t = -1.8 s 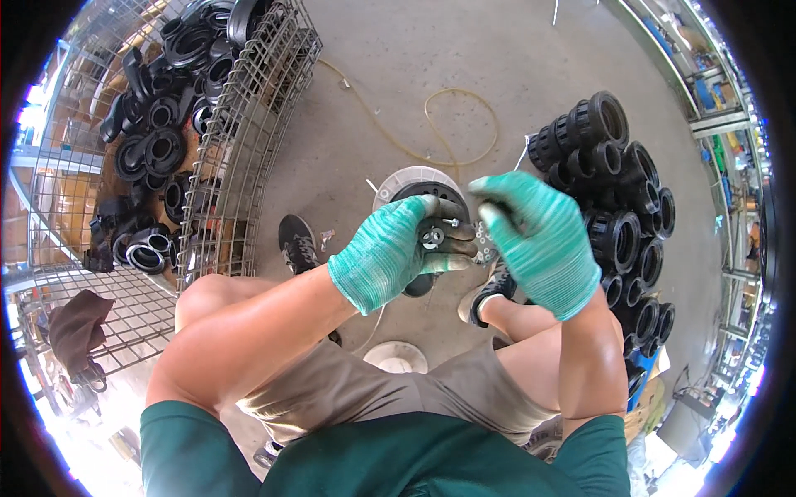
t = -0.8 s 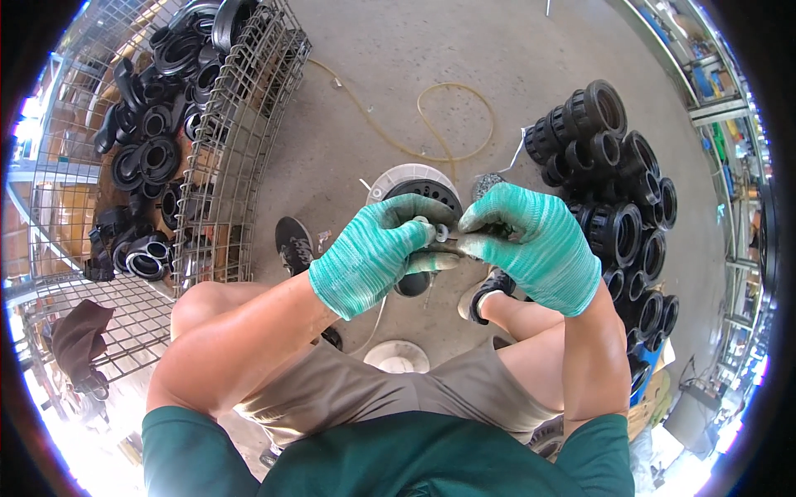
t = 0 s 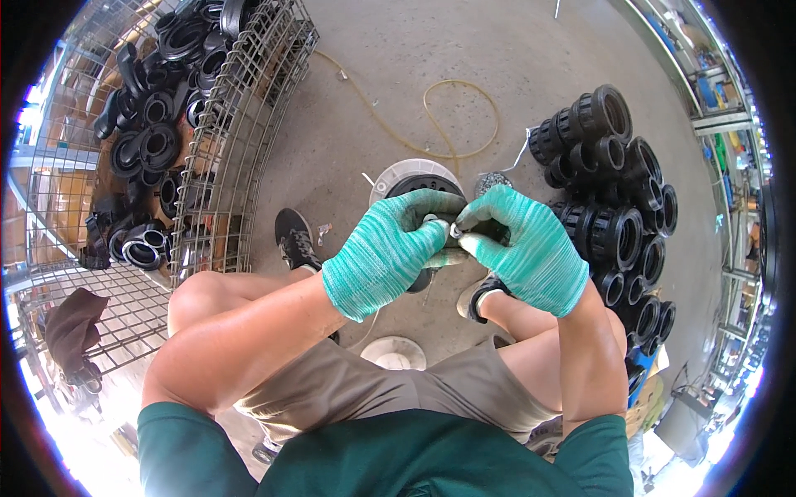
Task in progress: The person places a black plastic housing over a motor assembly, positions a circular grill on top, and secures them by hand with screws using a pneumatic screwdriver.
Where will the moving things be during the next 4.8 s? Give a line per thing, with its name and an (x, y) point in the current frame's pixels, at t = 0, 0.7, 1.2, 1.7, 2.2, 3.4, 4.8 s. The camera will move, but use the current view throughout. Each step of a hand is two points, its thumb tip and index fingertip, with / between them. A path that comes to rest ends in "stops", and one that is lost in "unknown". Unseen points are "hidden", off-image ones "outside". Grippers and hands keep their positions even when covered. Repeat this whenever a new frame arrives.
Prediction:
pneumatic screwdriver: hidden hidden hidden hidden hidden (595, 135) (536, 131)
silver screw with washer: (455, 230) (465, 221) (457, 209) (404, 173) (396, 166) (435, 198) (430, 186)
left hand: (461, 218)/(463, 202) (453, 223)/(460, 205) (453, 215)/(454, 207) (401, 176)/(404, 175) (390, 165)/(391, 172) (431, 201)/(436, 205) (422, 191)/(421, 179)
right hand: (471, 246)/(463, 223) (475, 230)/(475, 215) (473, 200)/(465, 200) (460, 243)/(465, 239) (427, 236)/(432, 237) (599, 105)/(594, 94) (504, 129)/(518, 101)

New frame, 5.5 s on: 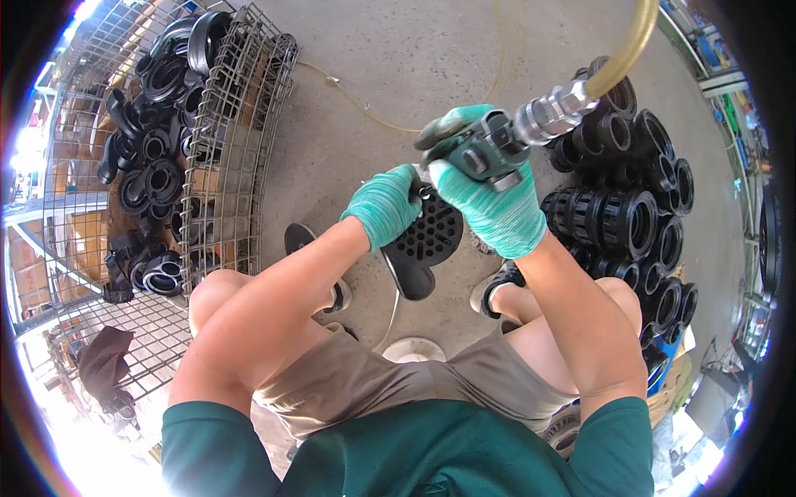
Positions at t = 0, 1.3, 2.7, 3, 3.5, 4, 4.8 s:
pneumatic screwdriver: (483, 149) (594, 129) (481, 156) (467, 156) (467, 162) (477, 156) (469, 170)
left hand: (416, 198)/(412, 186) (404, 190)/(428, 175) (419, 169)/(427, 177) (411, 155)/(419, 175) (429, 163)/(422, 190) (413, 160)/(417, 174) (405, 197)/(421, 168)
right hand: (439, 170)/(449, 126) (603, 98)/(578, 64) (440, 196)/(445, 163) (431, 197)/(438, 161) (428, 199)/(440, 153) (434, 186)/(449, 147) (430, 203)/(443, 164)

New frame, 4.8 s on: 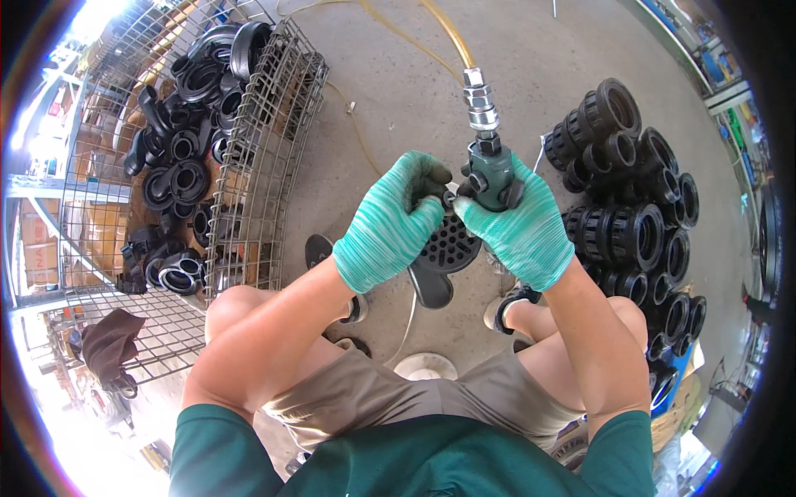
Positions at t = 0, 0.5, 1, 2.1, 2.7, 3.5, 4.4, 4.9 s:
pneumatic screwdriver: (490, 176) (501, 188) (577, 159) (582, 166) (555, 199) (507, 240) (575, 184) (508, 190)
silver screw with washer: (450, 195) (456, 199) (447, 208) (461, 226) (474, 249) hidden (466, 256) (466, 256)
left hand: (434, 199)/(448, 174) (442, 195)/(450, 187) (439, 206)/(443, 201) (445, 233)/(445, 216) (462, 249)/(457, 237) (460, 257)/(463, 226) (440, 223)/(452, 210) (444, 200)/(455, 189)
right hand: (456, 204)/(467, 171) (461, 199)/(469, 178) (575, 126)/(560, 122) (585, 127)/(581, 121) (527, 194)/(540, 169) (465, 258)/(467, 230) (532, 202)/(533, 159) (477, 217)/(481, 189)

